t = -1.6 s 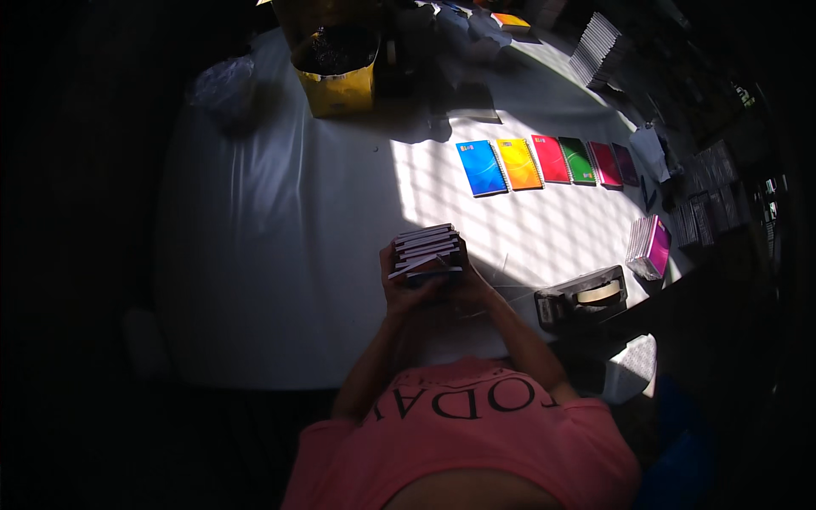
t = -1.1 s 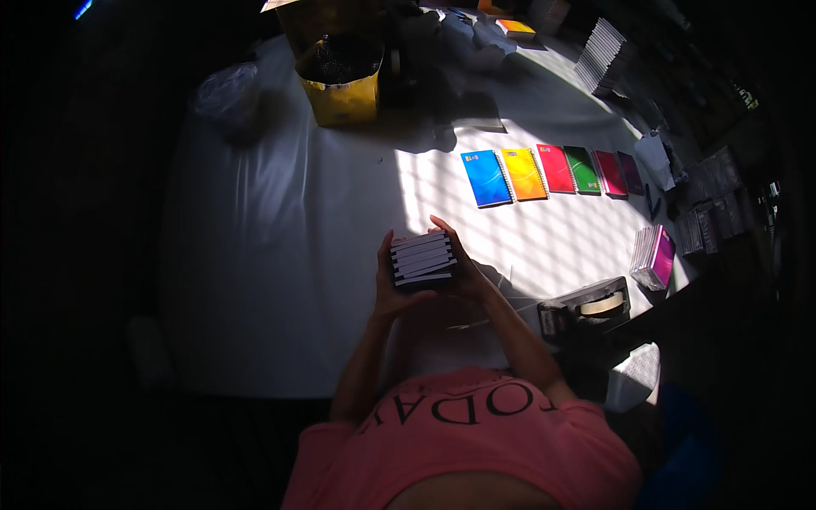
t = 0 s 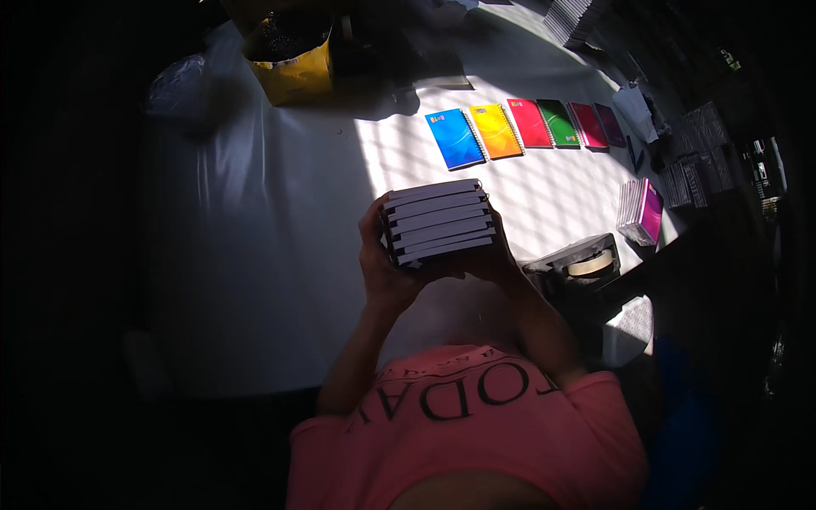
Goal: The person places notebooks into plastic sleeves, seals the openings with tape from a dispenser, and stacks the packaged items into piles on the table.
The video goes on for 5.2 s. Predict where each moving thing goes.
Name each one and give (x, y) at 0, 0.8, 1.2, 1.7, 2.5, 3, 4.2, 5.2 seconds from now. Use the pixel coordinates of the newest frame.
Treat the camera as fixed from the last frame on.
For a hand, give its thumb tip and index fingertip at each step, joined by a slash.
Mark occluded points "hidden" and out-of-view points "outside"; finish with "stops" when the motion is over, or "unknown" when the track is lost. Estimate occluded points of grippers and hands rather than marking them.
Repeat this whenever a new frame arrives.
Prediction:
stack of spiral notebooks: (437, 224) (482, 244) (463, 279) (443, 283) (429, 280) stops
left hand: (449, 255)/(405, 209) (423, 331)/(398, 291) (414, 323)/(382, 270) (430, 325)/(396, 260) (456, 330)/(397, 249) (426, 310)/(425, 269) (428, 309)/(418, 261) (428, 294)/(423, 260)
right hand: (432, 256)/(446, 208) (476, 253)/(480, 240) (460, 292)/(458, 277) (439, 296)/(446, 282) (427, 277)/(463, 235) (458, 267)/(498, 233) (448, 280)/(424, 265) (455, 282)/(463, 237)

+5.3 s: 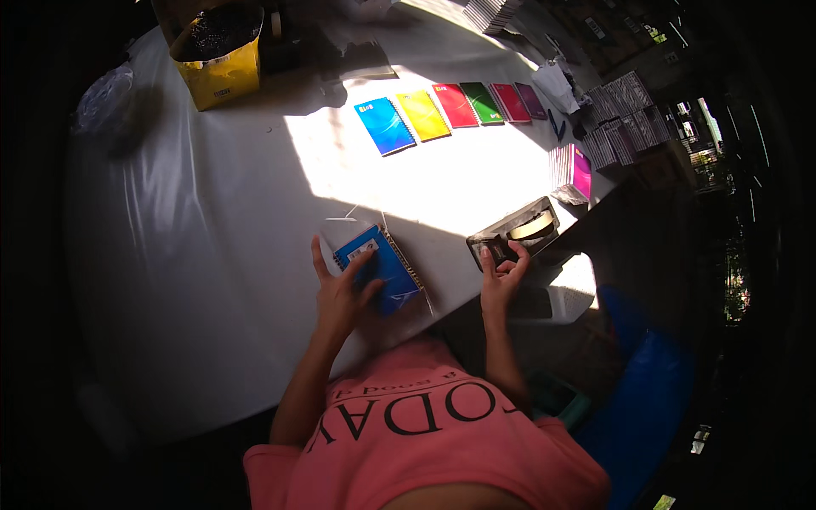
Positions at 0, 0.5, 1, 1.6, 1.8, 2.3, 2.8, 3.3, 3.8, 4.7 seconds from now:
left hand: (379, 282)/(370, 250) (379, 285)/(371, 253) (383, 285)/(372, 249) (383, 284)/(367, 247) (383, 281)/(369, 245) (385, 290)/(374, 246) (380, 291)/(374, 243) (373, 268)/(374, 243) (373, 271)/(374, 243) (399, 309)/(352, 231)
right hand: (478, 251)/(505, 240) (518, 244)/(510, 243) (473, 279)/(471, 274) (368, 266)/(349, 256) (384, 281)/(372, 245) (399, 307)/(383, 260) (399, 301)/(385, 256) (412, 294)/(390, 256) (431, 284)/(395, 256) (429, 294)/(426, 264)

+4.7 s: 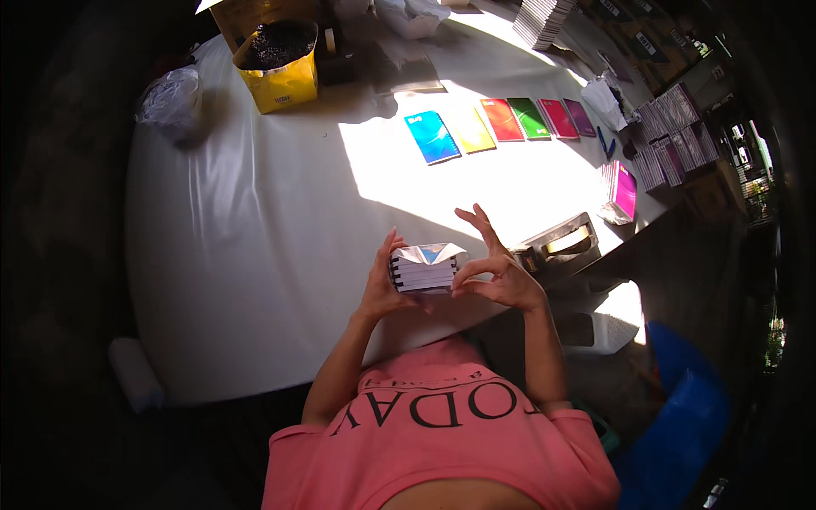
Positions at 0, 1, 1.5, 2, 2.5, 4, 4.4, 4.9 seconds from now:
left hand: (429, 310)/(391, 231) (405, 308)/(427, 281) (394, 308)/(429, 269) (385, 316)/(437, 276) (376, 311)/(431, 284) (412, 251)/(416, 239) (417, 277)/(424, 259) (414, 280)/(424, 279)
right hand: (455, 294)/(452, 264) (448, 300)/(434, 274) (551, 253)/(544, 254) (542, 290)/(549, 288) (417, 273)/(422, 194) (432, 259)/(434, 246) (446, 261)/(434, 255) (547, 259)/(539, 262)

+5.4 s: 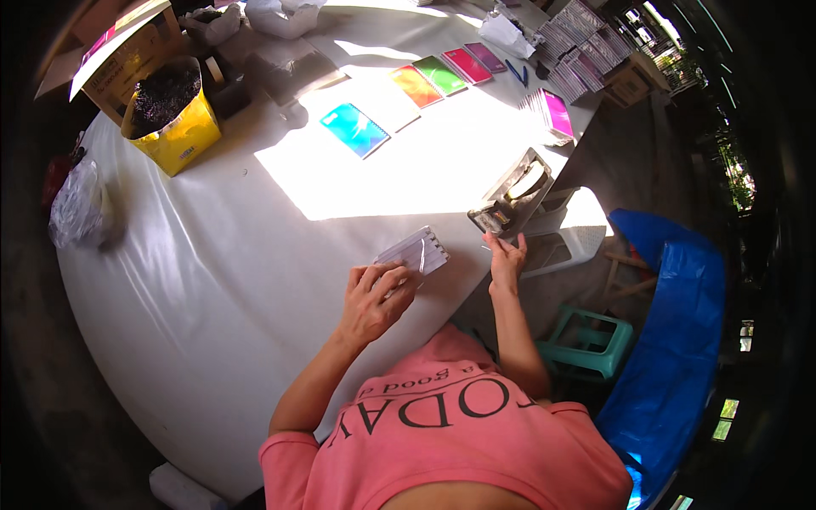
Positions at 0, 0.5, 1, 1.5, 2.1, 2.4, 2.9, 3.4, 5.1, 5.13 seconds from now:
stack of spiral notebooks: (412, 256) (409, 258) (413, 262) (408, 261) (414, 268) (404, 268) (397, 262) (400, 261) (395, 254) (394, 254)
clear plastic sleeve: (412, 256) (409, 258) (413, 262) (426, 260) (417, 269) (406, 267) (397, 262) (401, 262) (395, 257) (394, 257)
left hand: (403, 287)/(417, 281) (404, 288)/(414, 279) (421, 304)/(408, 261) (391, 304)/(359, 233) (423, 319)/(399, 295) (393, 318)/(369, 288) (386, 315)/(384, 277) (380, 313)/(409, 267) (369, 321)/(419, 269) (369, 321)/(419, 268)
right hand: (488, 233)/(487, 235) (435, 274)/(431, 279) (412, 286)/(415, 297) (460, 252)/(432, 214) (457, 295)/(454, 282) (452, 265)/(466, 177) (437, 298)/(409, 272) (423, 243)/(401, 213) (447, 262)/(431, 216) (435, 262)/(420, 206)

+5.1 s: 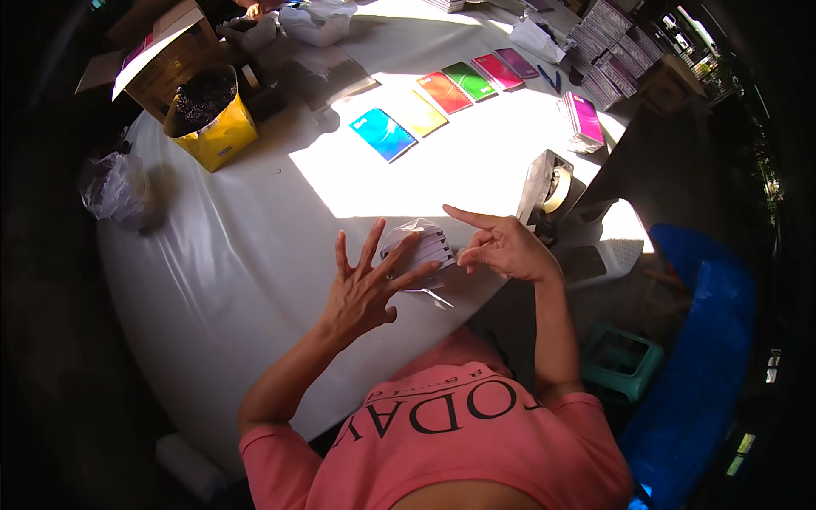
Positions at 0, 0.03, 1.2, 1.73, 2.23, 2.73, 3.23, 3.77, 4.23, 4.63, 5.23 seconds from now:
left hand: (386, 317)/(436, 269) (386, 316)/(437, 268) (419, 261)/(379, 210) (420, 248)/(413, 233) (414, 251)/(410, 234) (420, 268)/(415, 224) (417, 284)/(430, 268) (415, 287)/(426, 274) (414, 289)/(430, 265) (421, 285)/(423, 264) (426, 291)/(432, 260)
right hand: (461, 263)/(450, 217) (450, 263)/(439, 207) (433, 246)/(413, 209) (425, 245)/(423, 202) (431, 245)/(430, 233) (443, 244)/(430, 242) (539, 227)/(541, 218) (570, 229)/(558, 228) (552, 254)/(554, 254) (431, 265)/(424, 292) (447, 279)/(446, 289)

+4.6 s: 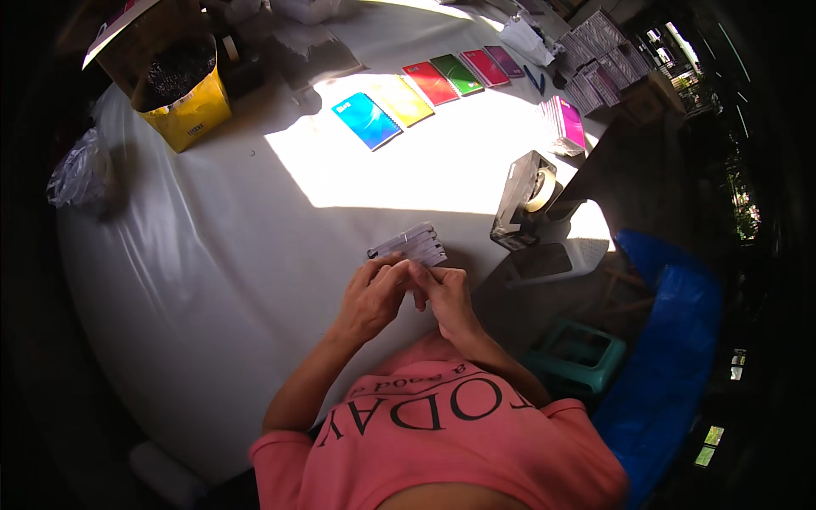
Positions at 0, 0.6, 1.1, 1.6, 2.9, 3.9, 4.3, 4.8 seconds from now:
stack of spiral notebooks: (408, 249) (413, 259) (569, 163) (555, 120) hidden hidden hidden hidden
clear plastic sleeve: (408, 249) (413, 259) (569, 163) (555, 120) hidden hidden hidden hidden
clear plastic sleeve: hidden hidden hidden hidden hidden (397, 432) (398, 421) (415, 419)
left hand: (403, 282)/(409, 261) (409, 289)/(418, 257) (512, 299)/(523, 228) (508, 251)/(496, 218) (385, 369)/(382, 371) (413, 422)/(417, 429) (416, 415)/(417, 421) (444, 428)/(436, 418)
right hand: (418, 262)/(408, 290) (424, 274)/(422, 285) (592, 181)/(581, 154) (572, 116)/(571, 106) (369, 409)/(356, 416) (427, 351)/(411, 351) (430, 368)/(415, 369) (473, 441)/(445, 452)

